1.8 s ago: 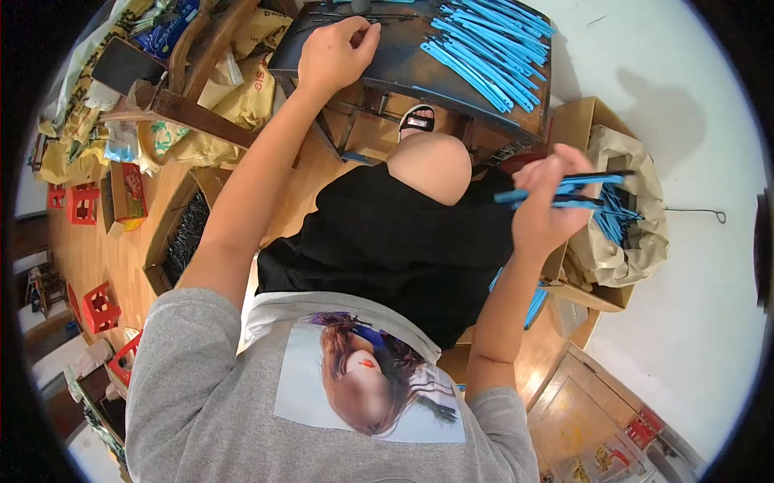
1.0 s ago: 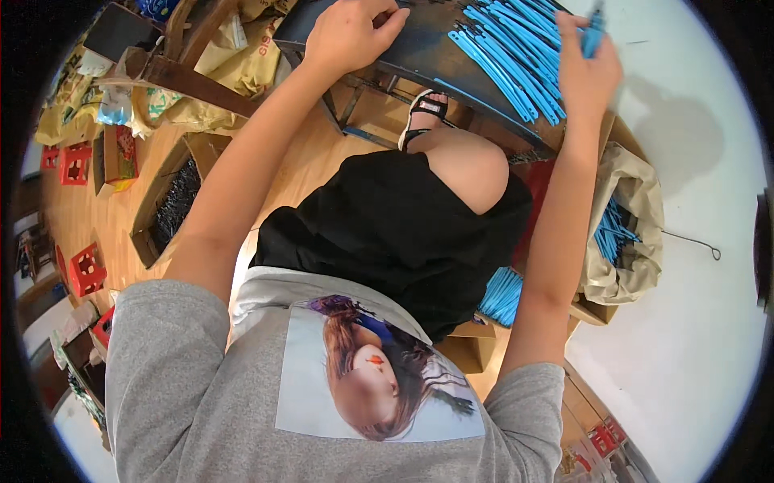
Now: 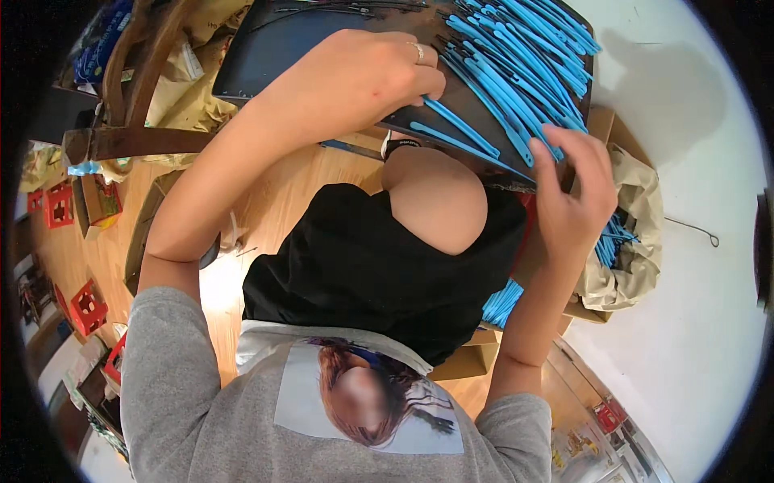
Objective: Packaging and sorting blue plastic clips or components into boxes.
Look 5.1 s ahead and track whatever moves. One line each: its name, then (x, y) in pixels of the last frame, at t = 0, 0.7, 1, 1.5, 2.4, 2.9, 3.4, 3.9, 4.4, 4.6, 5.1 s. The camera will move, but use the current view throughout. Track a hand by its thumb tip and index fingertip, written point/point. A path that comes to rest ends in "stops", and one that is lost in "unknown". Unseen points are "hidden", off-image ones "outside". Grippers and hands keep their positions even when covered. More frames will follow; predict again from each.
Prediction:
long blue plastic clip: (462, 128) (483, 152) (451, 139) (486, 130) (486, 85) (468, 36) outside (479, 2) (457, 18) (492, 77) (477, 155)
long blue plastic clip: (469, 150) (556, 163) (506, 137) (478, 121) (511, 107) (514, 83) (535, 61) (549, 53) (533, 81) (542, 119) (530, 80)
thin black pin: hidden hidden hidden hidden (444, 99) (444, 3) outside outside outside hidden hidden
left hand: (424, 106)/(434, 96) (453, 141)/(460, 124) (335, 7)/outside outside (414, 136)/(419, 118) (443, 30)/(447, 25) outside outside (463, 43)/(465, 47) (455, 70)/(455, 70) (367, 17)/(375, 10)
right hand: (552, 149)/(567, 138) (586, 151)/(556, 144) (508, 143)/(520, 139) (504, 151)/(506, 135) (488, 58)/(466, 63) (501, 61)/(503, 34) (510, 41)/(505, 8) (516, 36)/(520, 18) (502, 56)/(502, 29) (535, 91)/(534, 58) (527, 85)/(535, 74)

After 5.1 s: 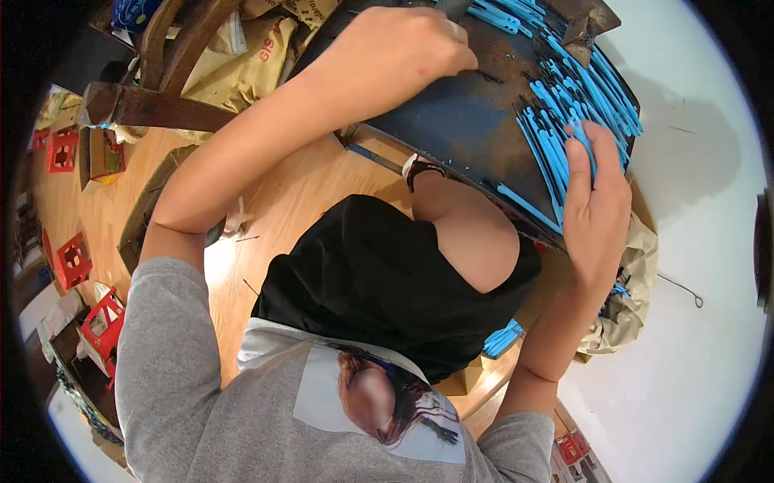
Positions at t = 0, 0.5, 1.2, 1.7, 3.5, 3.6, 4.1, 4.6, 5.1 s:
large bundle of blue clips with black tips: (578, 111) (578, 111) (578, 111) (578, 111) (578, 111) (578, 111) (555, 93) (553, 93) (552, 69)
long blue plastic clip: (584, 145) (564, 121) (562, 67) (565, 65) hidden hidden hidden hidden hidden
thin black pin: (486, 75) (496, 40) (541, 50) (544, 47) hidden hidden hidden hidden hidden
left hand: (453, 40)/(460, 34) (471, 24)/(472, 18) (540, 79)/(538, 64) (542, 76)/(541, 63) (448, 122)/(475, 78) (442, 112)/(468, 67) (530, 164)/(498, 93) (582, 155)/(505, 91) (603, 134)/(520, 75)
right hand: (580, 148)/(586, 136) (567, 139)/(568, 122) (568, 90)/(571, 76) (573, 92)/(573, 85) (517, 111)/(542, 67) (525, 107)/(563, 63) (595, 74)/(626, 51) (546, 37)/(574, 27) (550, 34)/(577, 37)

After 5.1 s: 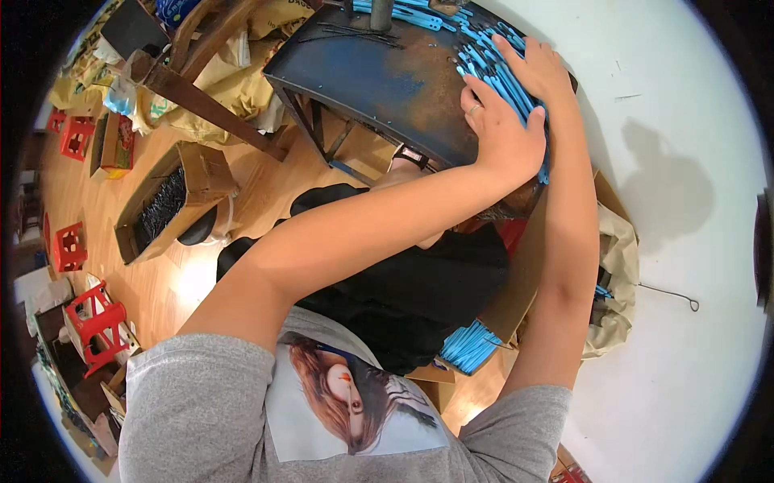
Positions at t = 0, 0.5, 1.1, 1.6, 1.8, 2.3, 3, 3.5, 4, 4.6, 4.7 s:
large bundle of blue clips with black tips: (502, 78) (519, 95) (543, 80) (622, 59) (572, 77) (566, 83) (522, 56) (648, 259) (597, 295) (586, 294) (583, 295)
left hand: (553, 128)/(471, 85) (573, 103)/(481, 62) (590, 56)/(513, 3) (608, 124)/outside (558, 166)/(570, 28) (543, 165)/(571, 36) (485, 125)/(500, 63) (597, 262)/(654, 222) (586, 297)/(613, 289) (608, 283)/(631, 271) (611, 282)/(632, 271)
right hand: (499, 49)/(534, 53) (528, 45)/(530, 75) (597, 58)/(571, 57) (597, 73)/(633, 59) (543, 106)/(588, 77) (533, 110)/(613, 78) (480, 89)/(549, 57) (639, 248)/(643, 236) (614, 291)/(605, 286) (585, 322)/(601, 339) (553, 346)/(571, 356)

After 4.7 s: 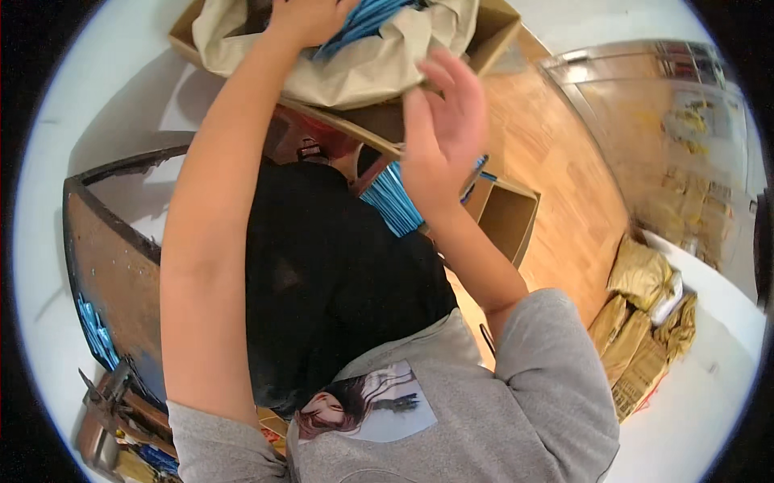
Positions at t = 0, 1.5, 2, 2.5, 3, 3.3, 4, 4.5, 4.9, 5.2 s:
large bundle of blue clips with black tips: (360, 22) (300, 7) stops
left hand: outside (150, 294)/(146, 277) (146, 292)/(146, 276) (187, 288)/(192, 272) (174, 259)/(182, 239) (192, 252)/(199, 235) (228, 244)/(235, 231) (231, 237)/(239, 225) stops
right hand: (421, 102)/(447, 66) (469, 259)/(486, 262) (472, 256)/(490, 264) (483, 250)/(489, 254) (503, 225)/(509, 226) (506, 221)/(517, 226) (528, 228)/(515, 239) (519, 214)/(502, 214) (502, 235)/(495, 240) (486, 238)/(489, 241)

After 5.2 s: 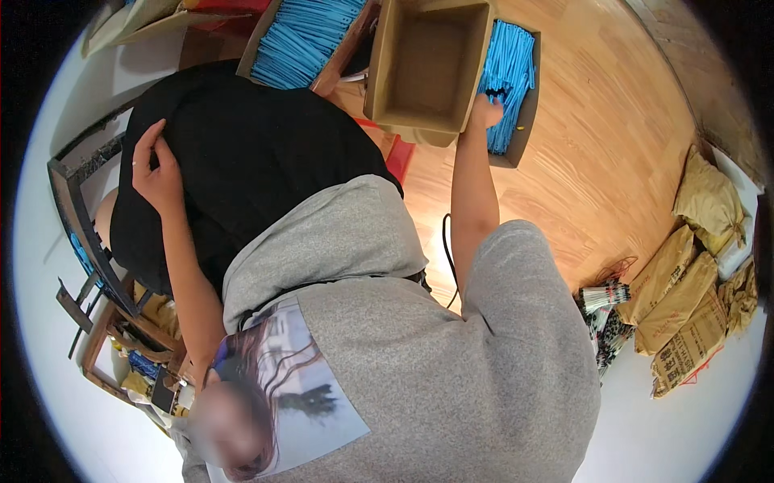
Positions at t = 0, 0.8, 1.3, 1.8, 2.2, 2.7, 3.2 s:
handful of blue plastic clips: hidden hidden hidden hidden (484, 137) (500, 153) (547, 148)
left hand: (162, 148)/(164, 135) (159, 147)/(161, 134) (159, 148)/(161, 135) (160, 148)/(162, 137) (164, 142)/(167, 131) (192, 147)/(197, 135) (204, 130)/(202, 116)
right hand: (491, 104)/(501, 110) (473, 129)/(504, 121) (486, 122)/(506, 118) (474, 127)/(501, 126) (482, 142)/(501, 140) (505, 159)/(510, 151) (555, 159)/(559, 151)

